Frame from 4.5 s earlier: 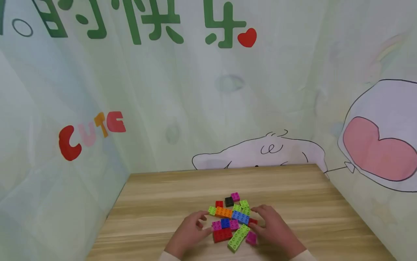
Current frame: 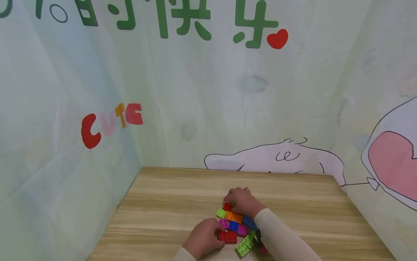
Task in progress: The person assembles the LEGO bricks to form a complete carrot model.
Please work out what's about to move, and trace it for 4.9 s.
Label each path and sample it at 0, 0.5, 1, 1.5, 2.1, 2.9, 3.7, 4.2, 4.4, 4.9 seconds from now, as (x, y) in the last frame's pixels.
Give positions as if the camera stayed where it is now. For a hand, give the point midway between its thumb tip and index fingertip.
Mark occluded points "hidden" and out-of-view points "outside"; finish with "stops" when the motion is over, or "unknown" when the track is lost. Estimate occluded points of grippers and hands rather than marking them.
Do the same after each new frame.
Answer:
long red brick: (227, 237) (228, 237) (228, 236) (244, 253) (248, 258) stops
small red brick: (227, 207) (232, 201) outside outside hidden hidden hidden hidden hidden hidden
left hand: (217, 237) (217, 237) (219, 237) (233, 256) (237, 260) (238, 260) stops
right hand: (219, 206) (223, 203) (239, 258) (238, 254) (235, 254) (235, 255) (256, 247) (250, 245) (248, 247) (251, 245)

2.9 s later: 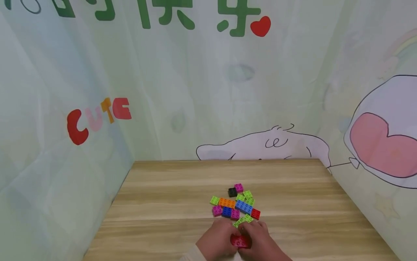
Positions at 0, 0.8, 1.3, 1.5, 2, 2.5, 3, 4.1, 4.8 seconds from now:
long light blue brick: (244, 207) (244, 207) (244, 207) (244, 207) (244, 207) (244, 205) (247, 206) (249, 238) (249, 238)
left hand: (231, 244) (233, 242) (233, 241) (234, 241) (233, 243) (233, 243) (233, 244) (233, 241) (229, 218)
right hand: (228, 239) (248, 231) (242, 229) (240, 231) (243, 229) (233, 205) (234, 206) (234, 236) (235, 236)

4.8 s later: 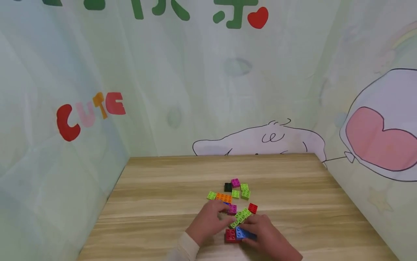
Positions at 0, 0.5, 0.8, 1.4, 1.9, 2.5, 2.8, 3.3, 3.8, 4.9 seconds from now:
long orange brick: (223, 198) (225, 198) (224, 196) (222, 230) (226, 232) stops
small lime green brick: hidden hidden hidden hidden hidden hidden hidden hidden (241, 216) (251, 229)
left hand: (226, 213) (215, 197) (215, 196) (216, 231) (220, 235) (220, 235) (225, 233) stops
right hand: (232, 231) (231, 232) (231, 232) (231, 233) (230, 231) (231, 231) (234, 218) (235, 208) (230, 216) (239, 228)

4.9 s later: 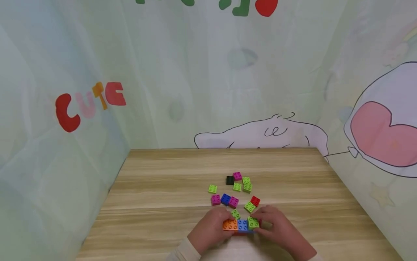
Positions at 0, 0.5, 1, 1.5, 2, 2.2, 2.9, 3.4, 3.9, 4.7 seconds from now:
small dark blue brick: (225, 199) (225, 199) (225, 199) (225, 199) (225, 199) (225, 199) (220, 219) (222, 218) stops
left hand: (227, 226) (227, 227) (227, 226) (225, 210) (219, 199) (219, 198) (216, 217) (218, 218) (217, 212) (219, 214)
right hand: (241, 222) (243, 215) (242, 217) (240, 219) (238, 219) (238, 219) (238, 219) (238, 219) (238, 219) (224, 201)

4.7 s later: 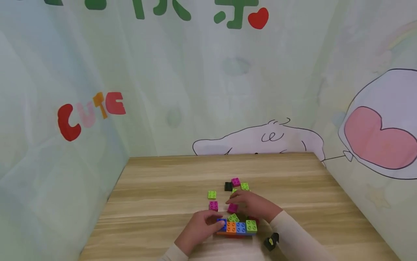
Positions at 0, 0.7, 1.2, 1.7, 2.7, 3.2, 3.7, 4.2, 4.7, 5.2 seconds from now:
small magenta brick: (233, 208) (232, 217) (232, 222) stops
long lime green brick: (233, 218) hidden hidden hidden (241, 208) (244, 218) (244, 223) stops
left hand: (217, 219) (217, 224) (217, 224) (218, 224) (214, 225) (214, 224) (215, 224) (215, 224) (208, 204) (208, 204)
right hand: (223, 206) (220, 216) (219, 225) (220, 222) (227, 210) (229, 219) stops

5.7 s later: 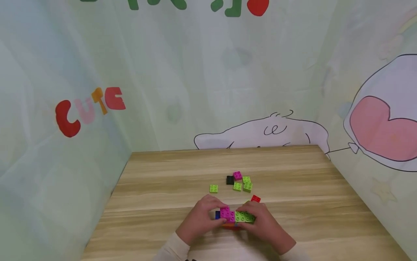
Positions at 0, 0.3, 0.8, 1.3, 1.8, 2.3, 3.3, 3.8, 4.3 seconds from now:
small lime green brick: (248, 186) (248, 186) (248, 186) (248, 186) (247, 186) (238, 209) (233, 214) stops
right hand: (227, 216) (227, 216) (227, 216) (242, 193) (236, 186) (226, 207) (238, 196) (244, 212) (240, 206)

